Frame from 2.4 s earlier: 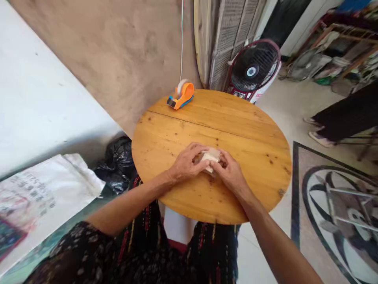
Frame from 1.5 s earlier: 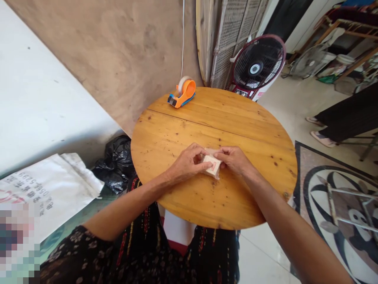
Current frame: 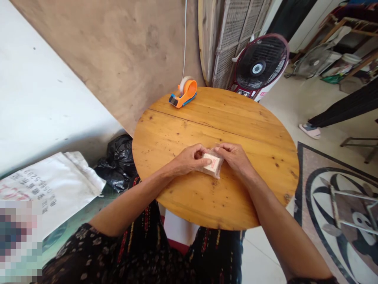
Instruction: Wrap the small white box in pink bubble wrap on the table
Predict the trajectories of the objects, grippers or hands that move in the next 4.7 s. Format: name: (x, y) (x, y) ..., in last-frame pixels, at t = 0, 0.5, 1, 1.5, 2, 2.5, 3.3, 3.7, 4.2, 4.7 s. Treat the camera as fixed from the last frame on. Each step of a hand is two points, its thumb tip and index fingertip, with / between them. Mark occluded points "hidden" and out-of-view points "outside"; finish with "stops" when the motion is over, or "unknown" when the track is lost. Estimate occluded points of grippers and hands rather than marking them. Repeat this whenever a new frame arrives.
left hand: (211, 162)/(207, 157) (212, 160)/(208, 156) (212, 159)/(212, 152) (208, 165)/(213, 153) (209, 165)/(211, 154) (210, 166)/(212, 154) (207, 174)/(209, 149) (210, 170)/(213, 150) (199, 168)/(205, 142) (204, 169)/(207, 148)
right hand: (215, 149)/(216, 155) (217, 150)/(216, 153) (216, 158)/(210, 160) (222, 167)/(215, 167) (232, 162)/(226, 158) (229, 163)/(224, 150) (213, 181)/(227, 149) (213, 171)/(222, 147) (213, 178)/(230, 148) (214, 174)/(224, 149)

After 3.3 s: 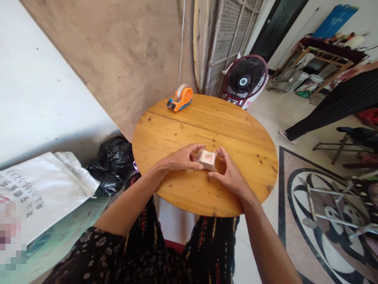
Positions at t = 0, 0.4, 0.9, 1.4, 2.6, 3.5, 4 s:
left hand: (204, 167)/(205, 147) (206, 165)/(208, 148) (196, 163)/(201, 141) (201, 164)/(203, 146) (196, 165)/(205, 152) (197, 160)/(203, 152) (197, 162)/(204, 156)
right hand: (208, 174)/(220, 147) (208, 166)/(216, 146) (209, 172)/(223, 146) (209, 169)/(218, 148) (214, 165)/(216, 149) (220, 162)/(220, 151) (219, 163)/(217, 152)

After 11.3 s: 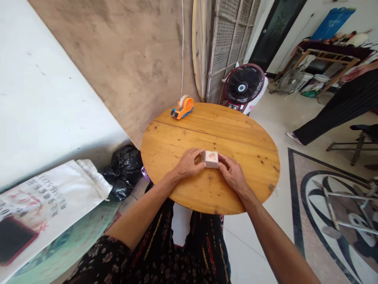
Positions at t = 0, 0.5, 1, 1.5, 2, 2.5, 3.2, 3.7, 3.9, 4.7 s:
small white box with red logo: (211, 159) (210, 158) (209, 160) (209, 160) (209, 159) (209, 159) (209, 159) (207, 170) (207, 169) (206, 163)
left hand: (204, 164)/(206, 152) (201, 163)/(205, 149) (202, 165)/(207, 151) (202, 165)/(207, 152) (204, 164)/(206, 151) (207, 164)/(207, 150) (207, 167)/(205, 142) (208, 165)/(206, 144) (205, 158)/(205, 142) (201, 152)/(207, 148)
right hand: (220, 164)/(217, 155) (223, 161)/(221, 156) (222, 161)/(220, 154) (210, 157)/(209, 155) (213, 150)/(211, 152) (213, 145)/(211, 149) (218, 134)/(218, 137) (222, 126)/(220, 130) (221, 125)/(219, 129) (227, 145)/(220, 141)

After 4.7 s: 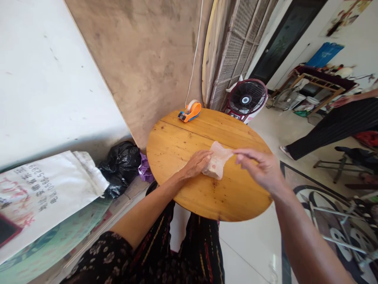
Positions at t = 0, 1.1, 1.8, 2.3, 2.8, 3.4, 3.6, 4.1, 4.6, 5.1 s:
pink bubble wrap sheet: (218, 160) (216, 166) (215, 165) (217, 163) (215, 164) (215, 167) (216, 167) (215, 164) (215, 170) (213, 170)
left hand: (209, 157)/(214, 154) (198, 153)/(196, 158) (197, 155)/(199, 155) (210, 151)/(207, 158) (212, 152)/(215, 152) (211, 156)/(214, 151) (211, 164)/(216, 149) (206, 164)/(213, 147) (204, 162)/(212, 147) (206, 159)/(215, 148)
right hand: (239, 154)/(232, 149) (233, 158)/(231, 158) (227, 158)/(227, 165) (223, 154)/(221, 159) (224, 158)/(218, 156) (227, 178)/(218, 154) (223, 179)/(214, 154) (223, 163)/(221, 146) (225, 156)/(224, 143) (225, 155)/(227, 141)

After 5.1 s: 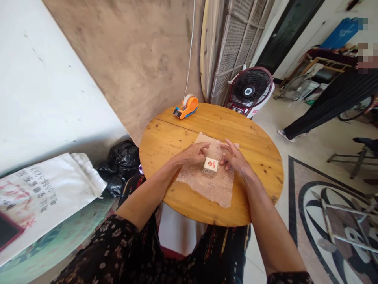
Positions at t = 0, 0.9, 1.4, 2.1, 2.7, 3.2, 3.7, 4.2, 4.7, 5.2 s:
small white box with red logo: (211, 166) (211, 166) (230, 164) (252, 163) stops
left hand: (201, 158)/(211, 146) (202, 163)/(213, 148) (206, 170)/(214, 148) (210, 175)/(215, 149) (209, 172)/(214, 154) (202, 156)/(204, 156) (205, 154)/(207, 155) (208, 163)/(208, 152) (210, 170)/(208, 151) (209, 170)/(209, 150)
right hand: (222, 153)/(225, 138) (218, 176)/(212, 157) (232, 170)/(229, 159) (242, 178)/(238, 173) (216, 160)/(216, 150) (215, 160)/(215, 151) (216, 159)/(217, 150) (221, 157)/(222, 150) (223, 158)/(224, 150) (211, 162)/(208, 154)

